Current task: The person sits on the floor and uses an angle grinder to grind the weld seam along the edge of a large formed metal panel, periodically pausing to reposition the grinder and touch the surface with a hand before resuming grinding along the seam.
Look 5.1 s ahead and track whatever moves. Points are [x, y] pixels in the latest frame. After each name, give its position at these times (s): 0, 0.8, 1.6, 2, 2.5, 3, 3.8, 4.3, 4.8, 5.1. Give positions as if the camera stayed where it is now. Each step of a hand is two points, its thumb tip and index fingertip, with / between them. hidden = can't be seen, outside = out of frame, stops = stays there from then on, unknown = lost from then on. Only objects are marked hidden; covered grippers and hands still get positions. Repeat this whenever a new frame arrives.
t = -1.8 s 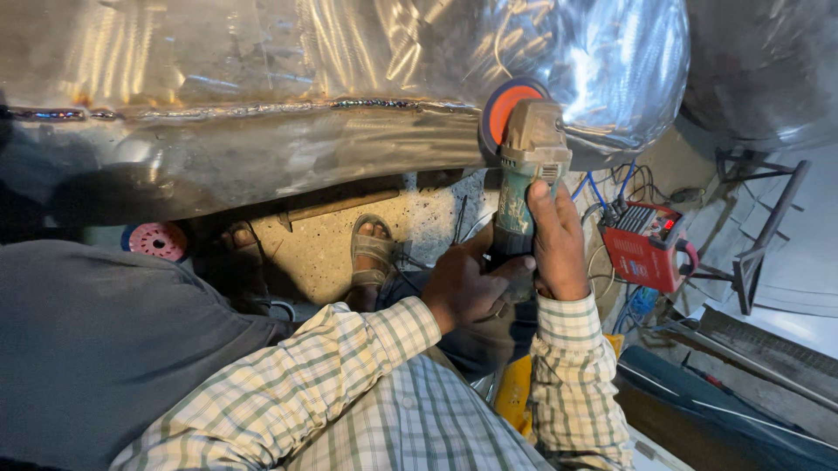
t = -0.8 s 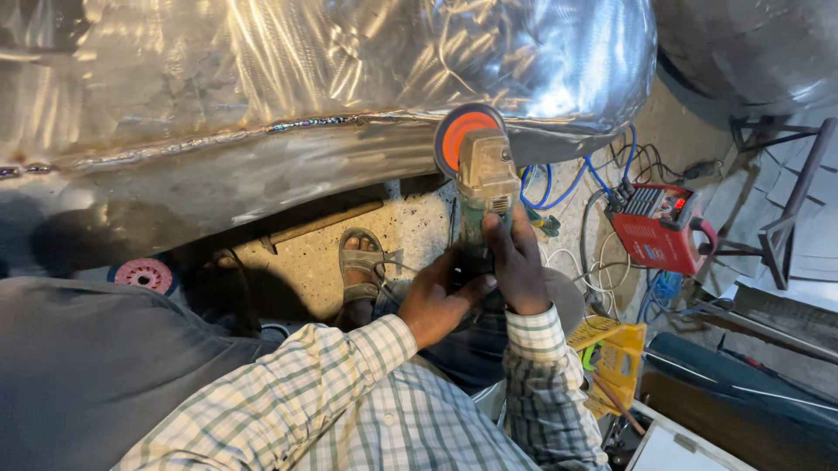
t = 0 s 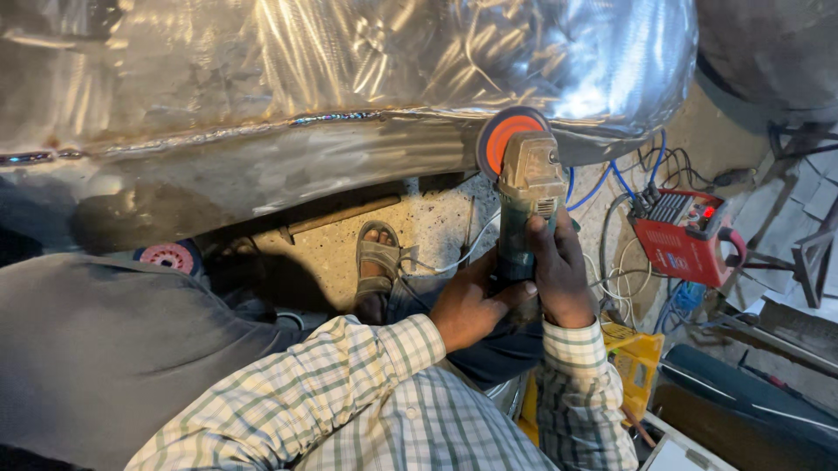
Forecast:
angle grinder with orange disc: [528, 200] [464, 192] [446, 182] [455, 183] [468, 170] [470, 160] [444, 169] [441, 167] [440, 165] [436, 142]
left hand: [528, 293]/[523, 252] [472, 277]/[465, 239] [459, 269]/[474, 264] [463, 269]/[472, 249] [497, 255]/[500, 240] [498, 243]/[506, 231] [478, 254]/[483, 219] [475, 255]/[480, 237] outside outside
right hand: [538, 220]/[524, 199] [465, 215]/[469, 188] [443, 209]/[447, 177] [453, 207]/[457, 181] [466, 182]/[460, 160] [463, 175]/[462, 147] [447, 187]/[447, 164] [440, 192]/[439, 165] [445, 185]/[449, 153] [443, 165]/[451, 127]

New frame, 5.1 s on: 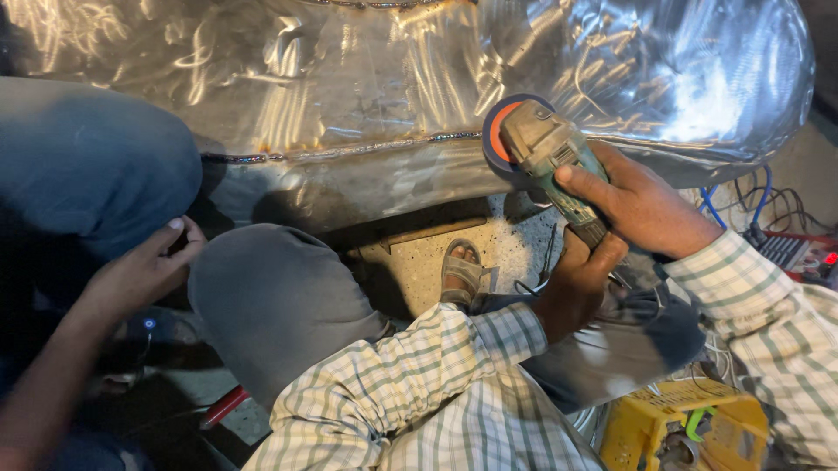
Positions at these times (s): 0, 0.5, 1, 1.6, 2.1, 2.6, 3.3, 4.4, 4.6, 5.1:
angle grinder with orange disc: [554, 161] [554, 158] [552, 183] [522, 197] [540, 205] [524, 206] [521, 199] [539, 163] [534, 157] [523, 139]
left hand: [179, 244]/[183, 228] [169, 245]/[180, 230] [169, 256]/[182, 234] [159, 245]/[172, 231] [159, 262]/[171, 239] [526, 269]/[534, 245] [542, 283]/[547, 268] [569, 239]/[577, 208] [565, 234]/[572, 200] [557, 217]/[564, 192]
right hand: [570, 176]/[571, 148] [567, 171]/[563, 149] [560, 199]/[558, 169] [532, 218]/[536, 181] [545, 227]/[553, 186] [530, 229]/[543, 186] [530, 221]/[538, 179] [546, 170]/[556, 150] [541, 164]/[554, 139] [526, 150]/[546, 130]

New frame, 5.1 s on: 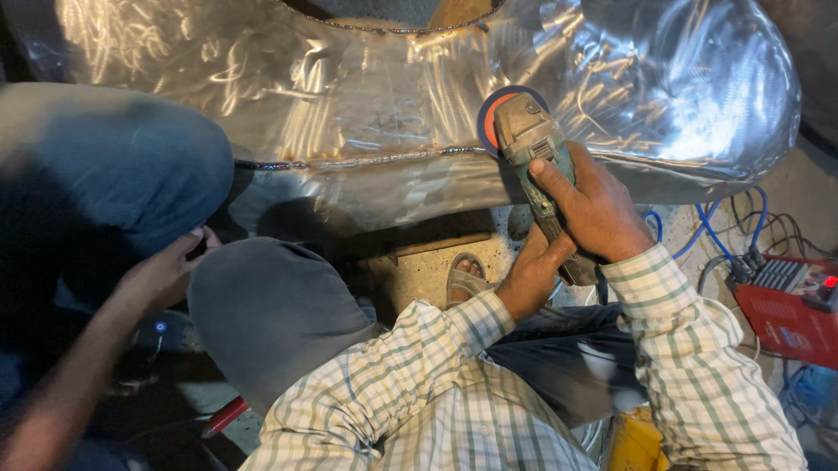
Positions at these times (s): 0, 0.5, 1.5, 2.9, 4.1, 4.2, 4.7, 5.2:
angle grinder with orange disc: [536, 157] [540, 147] [545, 163] [519, 196] [542, 169] [538, 163] [533, 155] [530, 150]
left hand: [568, 232]/[574, 209] [570, 217]/[577, 211] [254, 206]/[280, 188] [101, 223]/[79, 180] [121, 221]/[107, 180] [117, 227]/[114, 187] [138, 231]/[140, 198] [502, 210]/[507, 195]
right hand: [541, 166]/[558, 149] [541, 149]/[561, 146] [555, 166]/[558, 154] [524, 217]/[539, 183] [554, 173]/[554, 158] [554, 164]/[550, 153] [544, 153]/[548, 150] [545, 146]/[543, 142]

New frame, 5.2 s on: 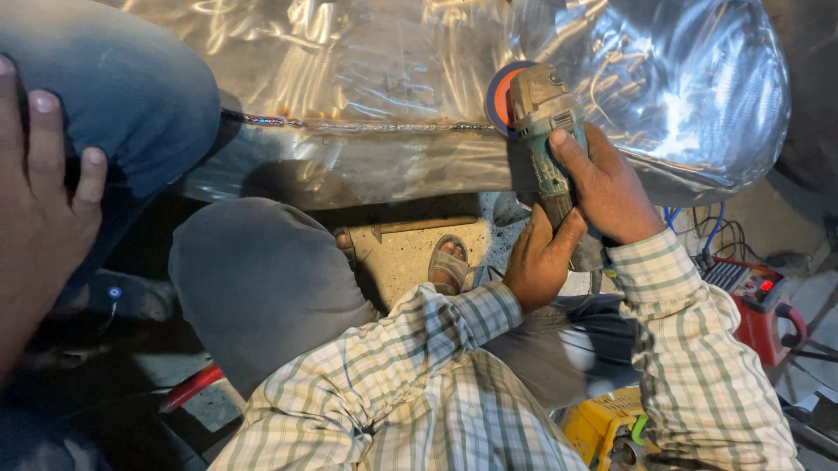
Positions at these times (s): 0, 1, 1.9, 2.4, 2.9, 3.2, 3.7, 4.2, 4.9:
angle grinder with orange disc: [546, 135] [531, 138] [525, 133] [526, 143] [518, 174] [537, 186] [519, 201] [512, 208] [531, 185]
left hand: [514, 195]/[516, 181] [558, 219]/[553, 206] [561, 214]/[554, 210] [549, 226]/[545, 199] [518, 258]/[520, 235] [524, 260]/[524, 237] [510, 271]/[510, 253] [510, 271]/[501, 254] [540, 277]/[547, 264]
right hand: [562, 132]/[554, 128] [542, 147]/[549, 130] [535, 138]/[539, 124] [533, 162]/[545, 135] [517, 200]/[545, 161] [527, 207]/[557, 170] [512, 223]/[545, 183] [508, 232]/[538, 190] [536, 208]/[552, 176]

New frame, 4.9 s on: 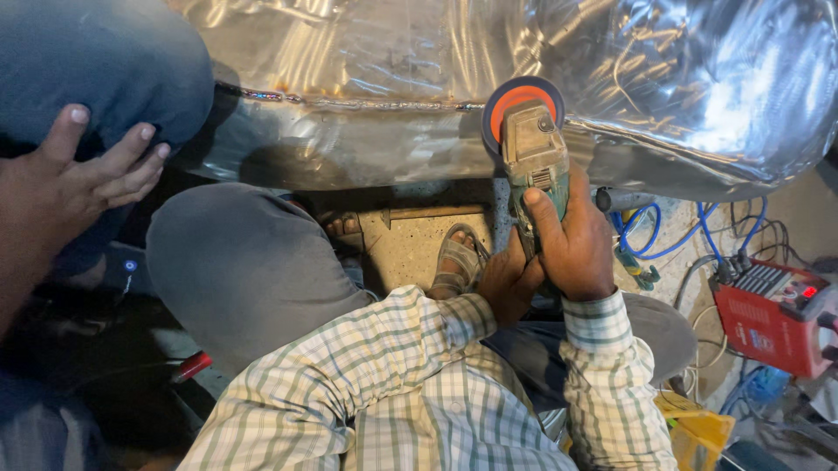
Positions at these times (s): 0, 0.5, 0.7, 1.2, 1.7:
angle grinder with orange disc: [536, 170] [559, 163] [551, 160] [566, 167] [560, 141]
left hand: [544, 272]/[551, 257] [564, 267]/[565, 256] [561, 264]/[562, 251] [571, 263]/[567, 250] [572, 252]/[576, 226]
right hand: [535, 194]/[556, 160] [560, 178]/[570, 161] [551, 175]/[562, 155] [563, 179]/[568, 161] [562, 148]/[564, 131]

